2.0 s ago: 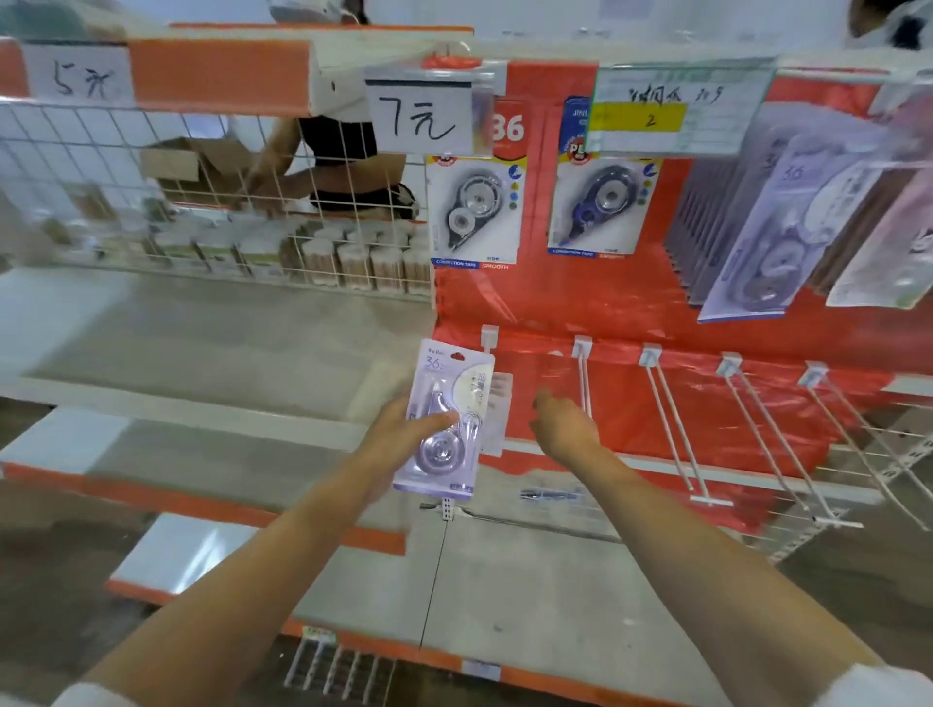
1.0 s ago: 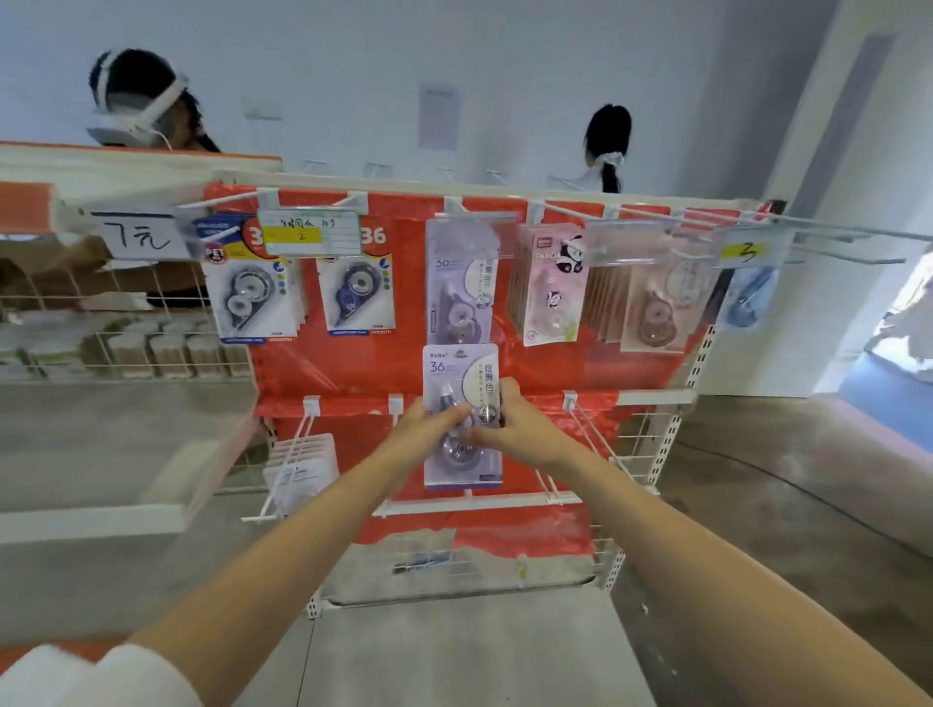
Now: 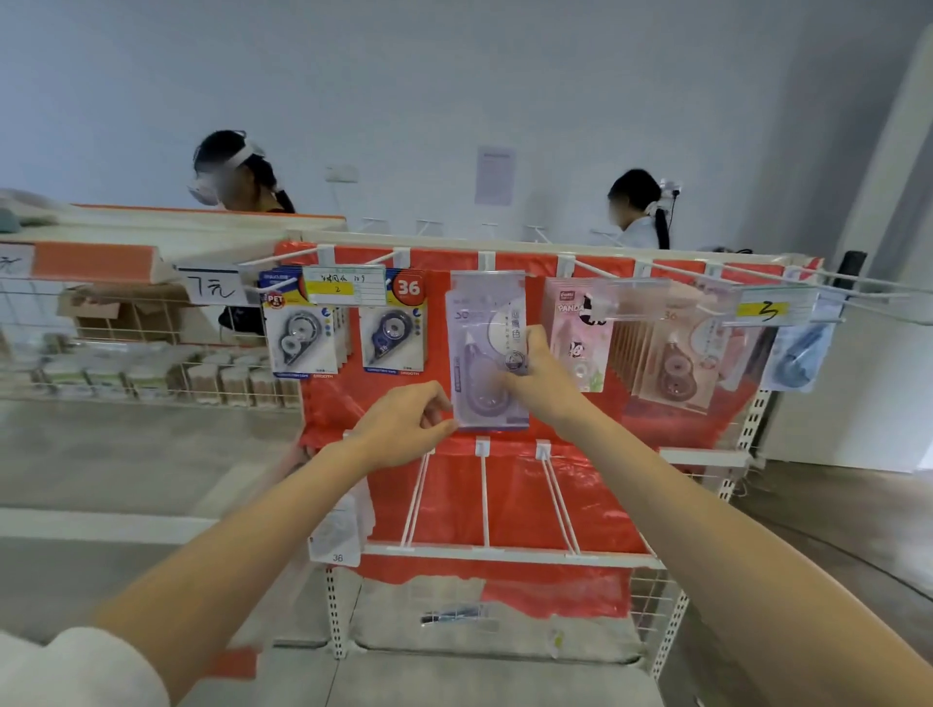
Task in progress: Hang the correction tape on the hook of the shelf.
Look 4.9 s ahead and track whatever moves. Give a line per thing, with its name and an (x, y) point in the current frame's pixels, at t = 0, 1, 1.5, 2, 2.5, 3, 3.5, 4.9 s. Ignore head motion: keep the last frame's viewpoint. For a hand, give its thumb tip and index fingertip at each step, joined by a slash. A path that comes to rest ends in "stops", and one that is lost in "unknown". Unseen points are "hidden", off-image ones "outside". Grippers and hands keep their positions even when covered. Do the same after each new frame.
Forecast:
purple correction tape pack: (490, 357) (489, 334) stops
left hand: (457, 419)/(451, 410) (482, 437)/(479, 431) (616, 508)/(607, 498) (799, 691)/(782, 672) outside outside outside (833, 686)/(836, 690)
right hand: (489, 370)/(510, 346) (511, 378)/(531, 366) (649, 457)/(649, 434) (858, 680)/(848, 658) outside outside outside (859, 684)/(866, 699)

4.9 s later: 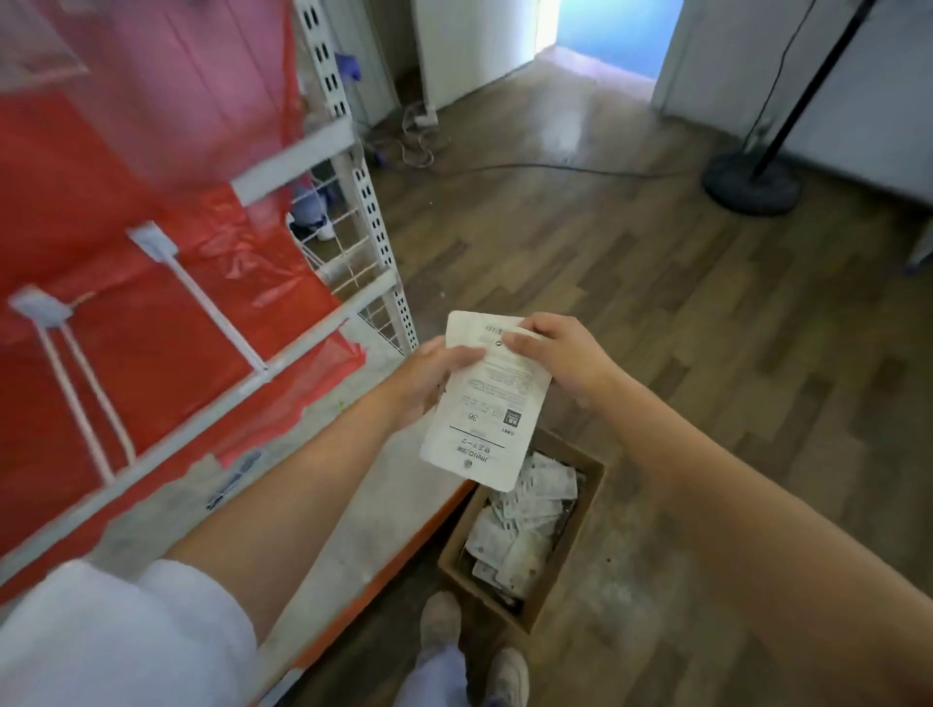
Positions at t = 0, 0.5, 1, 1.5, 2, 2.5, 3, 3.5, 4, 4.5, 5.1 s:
white correction tape pack: (488, 404) (211, 370) hidden hidden hidden hidden hidden hidden hidden hidden hidden
white correction tape pack: hidden (142, 257) outside hidden hidden hidden hidden hidden hidden hidden hidden
left hand: (488, 357)/(493, 354) (267, 315)/(247, 238) outside outside outside unknown
right hand: (504, 341)/(511, 353) (267, 204)/(301, 235) outside outside outside outside unknown

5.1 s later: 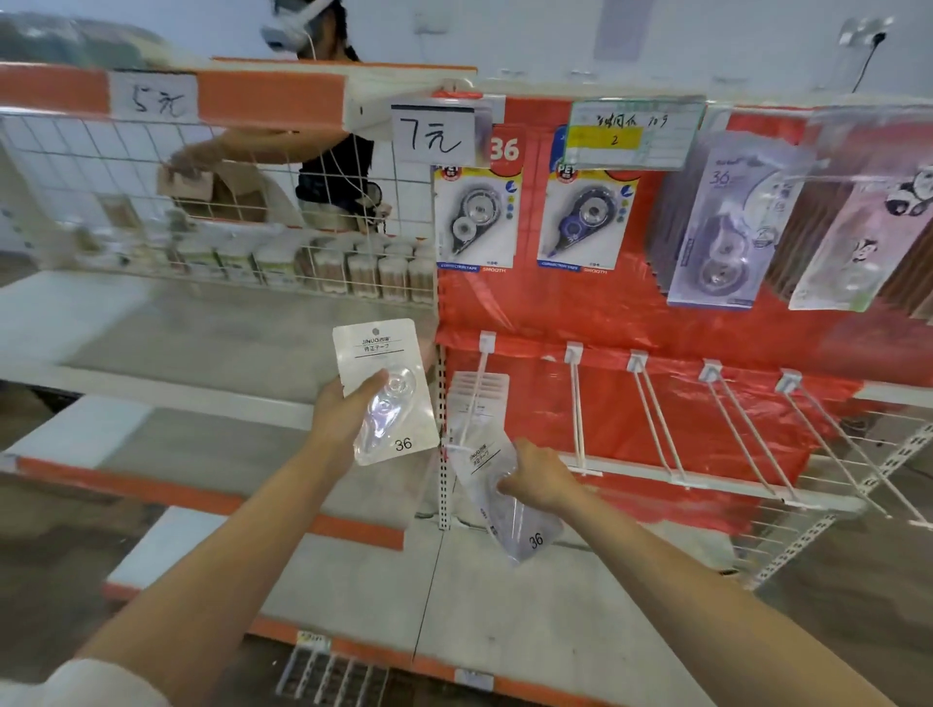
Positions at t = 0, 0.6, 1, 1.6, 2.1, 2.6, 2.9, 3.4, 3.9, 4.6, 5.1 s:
white correction tape pack: (504, 493) (491, 448) (510, 413) (503, 419) (503, 419) (503, 419) (503, 419) (503, 419) hidden hidden hidden
white correction tape pack: (385, 391) (404, 405) (420, 413) (493, 389) (534, 444) (501, 496) (493, 497) (495, 456) (486, 427) stops
left hand: (389, 375)/(385, 370) (404, 388)/(404, 381) (422, 397)/(423, 386) (506, 366)/(505, 355) (466, 429)/(461, 409) (428, 431)/(431, 419) (426, 433)/(431, 422) (432, 424)/(434, 415) (495, 407)/(494, 398) (900, 546)/(874, 530) outside
right hand: (503, 480)/(513, 456) (490, 447)/(510, 423) (505, 424)/(513, 397) (525, 394)/(525, 365) (530, 438)/(549, 415) (503, 487)/(512, 452) (492, 491)/(501, 462) (501, 443)/(516, 413) (569, 416)/(557, 397) outside/(931, 520) outside

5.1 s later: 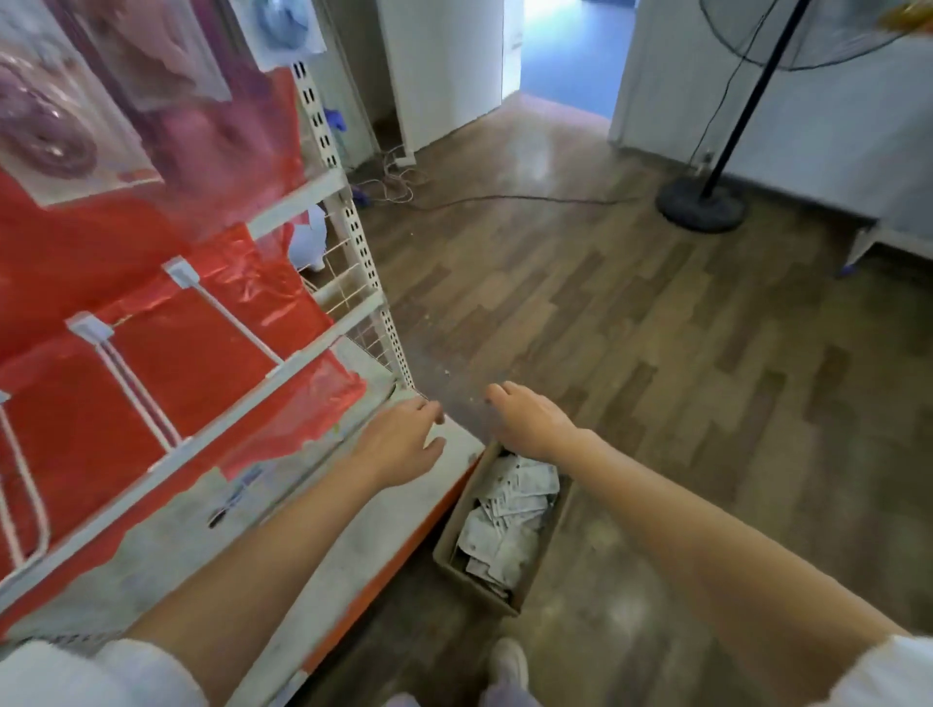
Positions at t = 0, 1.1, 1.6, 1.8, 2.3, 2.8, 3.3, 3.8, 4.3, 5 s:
white correction tape pack: hidden (507, 545) (504, 566) (503, 557) (509, 514) (489, 444) (357, 335) outside outside outside
white correction tape pack: hidden (484, 521) (483, 540) (481, 534) (484, 484) (442, 417) (275, 296) outside outside outside
left hand: (444, 432)/(440, 415) (486, 534)/(488, 524) (482, 528)/(483, 522) (487, 529)/(490, 525) (492, 470)/(492, 477) (451, 378)/(455, 400) (297, 288)/(318, 297) outside outside outside
right hand: (495, 424)/(489, 395) (510, 540)/(514, 529) (516, 543)/(521, 535) (512, 542)/(512, 540) (509, 488)/(516, 486) (476, 398)/(488, 396) (349, 263)/(368, 264) outside/(32, 307) outside outside

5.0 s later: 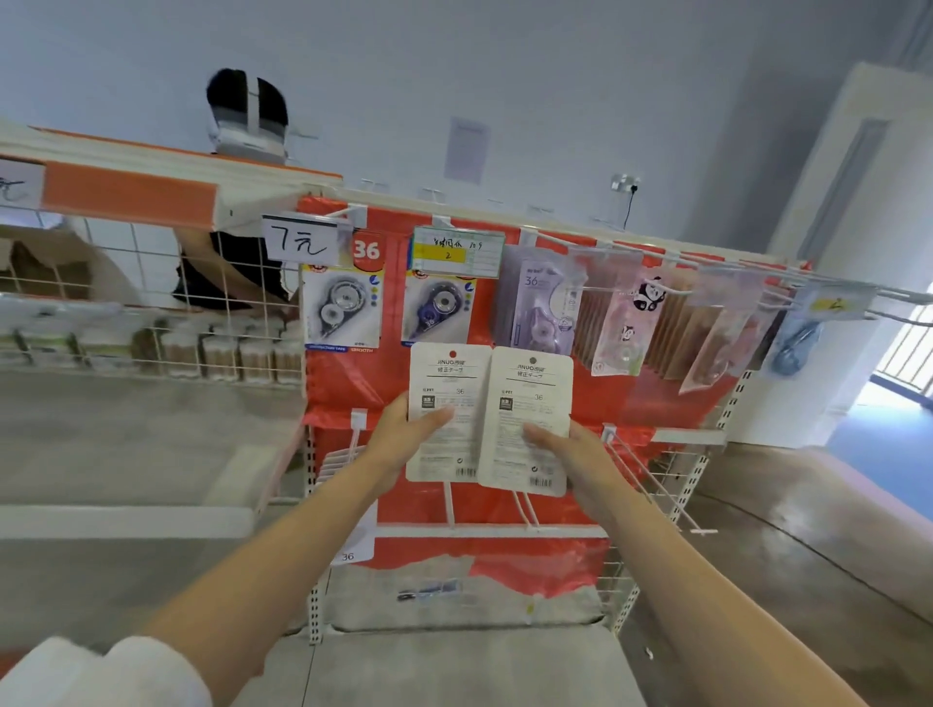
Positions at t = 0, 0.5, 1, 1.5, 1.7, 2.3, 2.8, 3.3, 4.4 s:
white correction tape pack: (526, 420) (451, 404) (449, 414) (442, 423) (435, 430) (391, 552) (365, 555) (373, 513) (342, 469)
white correction tape pack: (446, 413) (439, 406) (432, 399) (386, 408) (377, 415) (267, 464) (269, 471) (270, 468) (378, 453)
left hand: (451, 410)/(447, 394) (407, 368)/(442, 386) (458, 409)/(451, 401) (427, 423)/(422, 403) (417, 415)/(402, 402) (281, 454)/(264, 448) (281, 466)/(273, 454) (281, 465)/(275, 455) (386, 448)/(380, 442)
right hand: (517, 429)/(514, 417) (448, 416)/(441, 404) (433, 438)/(465, 423) (446, 421)/(476, 412) (430, 434)/(448, 423) (387, 549)/(396, 522) (372, 557)/(379, 538) (386, 514)/(393, 492) (380, 473)/(374, 444)

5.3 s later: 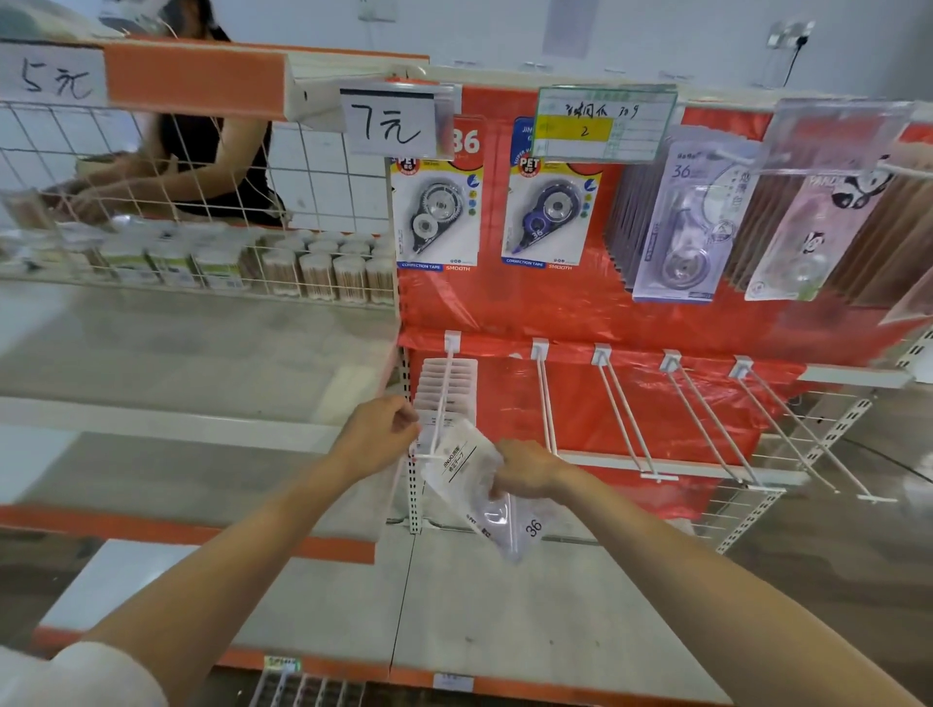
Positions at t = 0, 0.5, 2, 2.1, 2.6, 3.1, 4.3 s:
white correction tape pack: (488, 488) (465, 473) (488, 440) (488, 440) hidden hidden hidden
left hand: (411, 422)/(413, 419) (406, 431)/(407, 425) (819, 530)/(816, 506) (870, 570)/(865, 546) outside outside outside
right hand: (493, 490)/(491, 476) (473, 476)/(484, 446) (875, 489)/(875, 465) outside outside outside outside

